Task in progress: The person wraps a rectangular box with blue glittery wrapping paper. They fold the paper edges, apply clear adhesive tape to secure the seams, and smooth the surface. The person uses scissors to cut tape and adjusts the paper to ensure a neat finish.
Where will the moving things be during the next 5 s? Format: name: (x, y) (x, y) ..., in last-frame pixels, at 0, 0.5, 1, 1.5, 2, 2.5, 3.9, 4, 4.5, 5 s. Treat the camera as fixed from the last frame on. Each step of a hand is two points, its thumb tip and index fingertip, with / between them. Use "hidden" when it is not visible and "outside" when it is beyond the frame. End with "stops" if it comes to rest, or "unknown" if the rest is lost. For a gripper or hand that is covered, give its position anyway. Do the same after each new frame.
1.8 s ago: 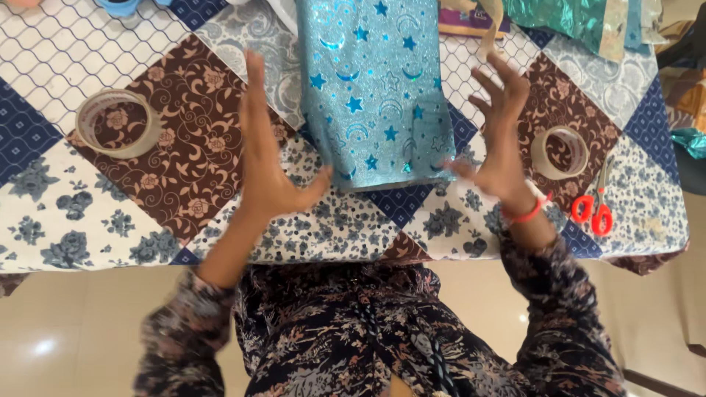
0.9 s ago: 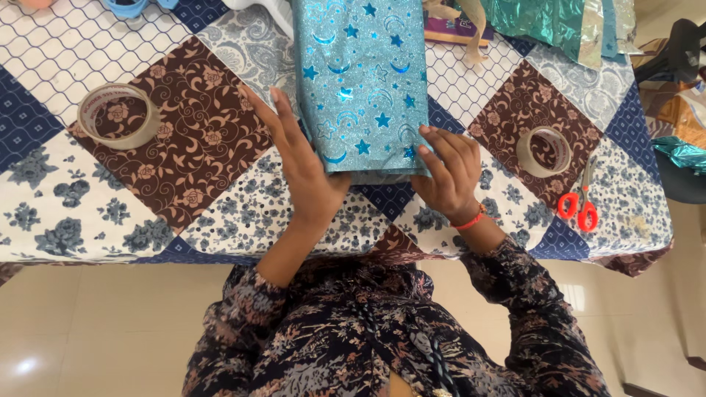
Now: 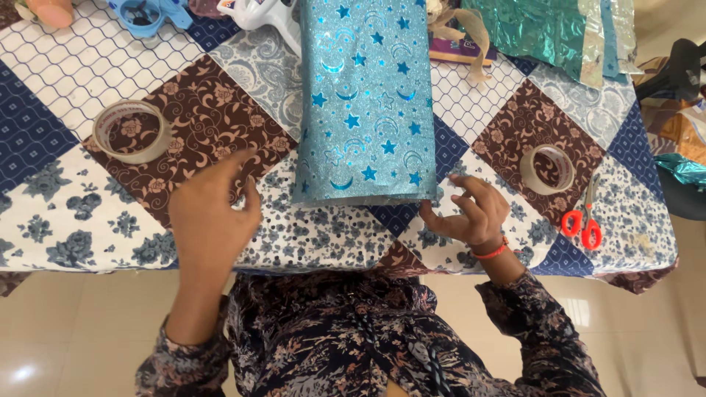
box wrapped in blue glittery paper: (366, 97) (366, 97) (366, 97) (369, 82) (364, 86) (360, 95) (355, 103) (356, 102) (363, 107) (366, 107)
left hand: (251, 180)/(255, 150) (276, 123)/(282, 103) (290, 140)/(293, 107) (310, 156)/(303, 69) (317, 160)/(310, 66) (308, 160)/(310, 66) (332, 143)/(326, 62) (334, 143)/(327, 65) (338, 141)/(328, 70) (339, 140)/(330, 70)
right hand: (424, 195)/(456, 193) (440, 244)/(485, 184) (476, 105)/(442, 110) (463, 118)/(423, 106) (390, 233)/(404, 157) (381, 194)/(377, 185) (383, 189)/(395, 179) (381, 194)/(396, 175) (439, 206)/(457, 147) (382, 255)/(393, 248)

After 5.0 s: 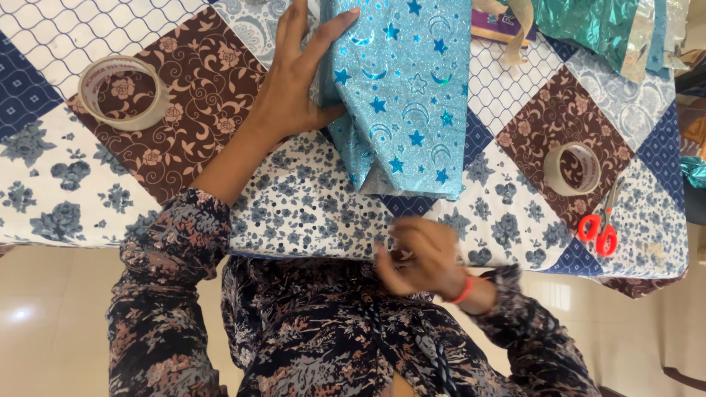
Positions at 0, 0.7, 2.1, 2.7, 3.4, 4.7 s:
left hand: (348, 109)/(348, 24) (359, 100)/(345, 21) (359, 99)/(346, 22) (359, 103)/(350, 17) (360, 108)/(356, 24) (364, 113)/(346, 25)
right hand: (387, 241)/(400, 235) (375, 184)/(373, 175) (391, 155)/(386, 139) (400, 161)/(386, 134) (444, 255)/(437, 250) (424, 221)/(474, 148)

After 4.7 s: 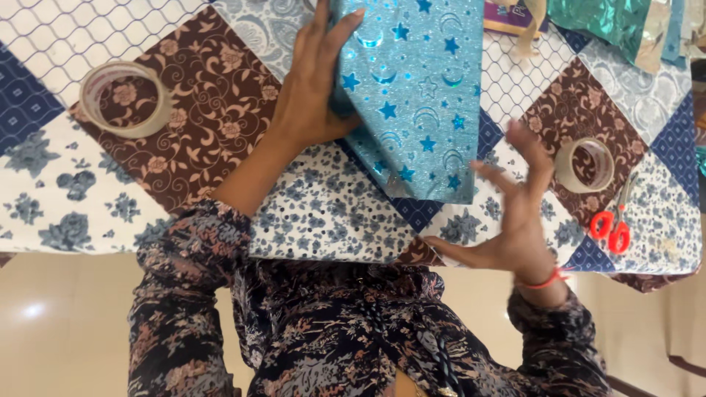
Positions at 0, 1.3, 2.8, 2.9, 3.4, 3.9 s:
box wrapped in blue glittery paper: (410, 79) (411, 81) (408, 77) (408, 77) (400, 75) (399, 69)
left hand: (370, 113)/(352, 24) (367, 111)/(351, 28) (381, 112)/(330, 19) (381, 113)/(326, 22) (378, 86)/(304, 20) (362, 135)/(320, 19)
right hand: (431, 225)/(485, 152) (446, 121)/(480, 71) (416, 103)/(494, 53) (418, 100)/(493, 51) (395, 101)/(477, 57) (391, 102)/(475, 61)

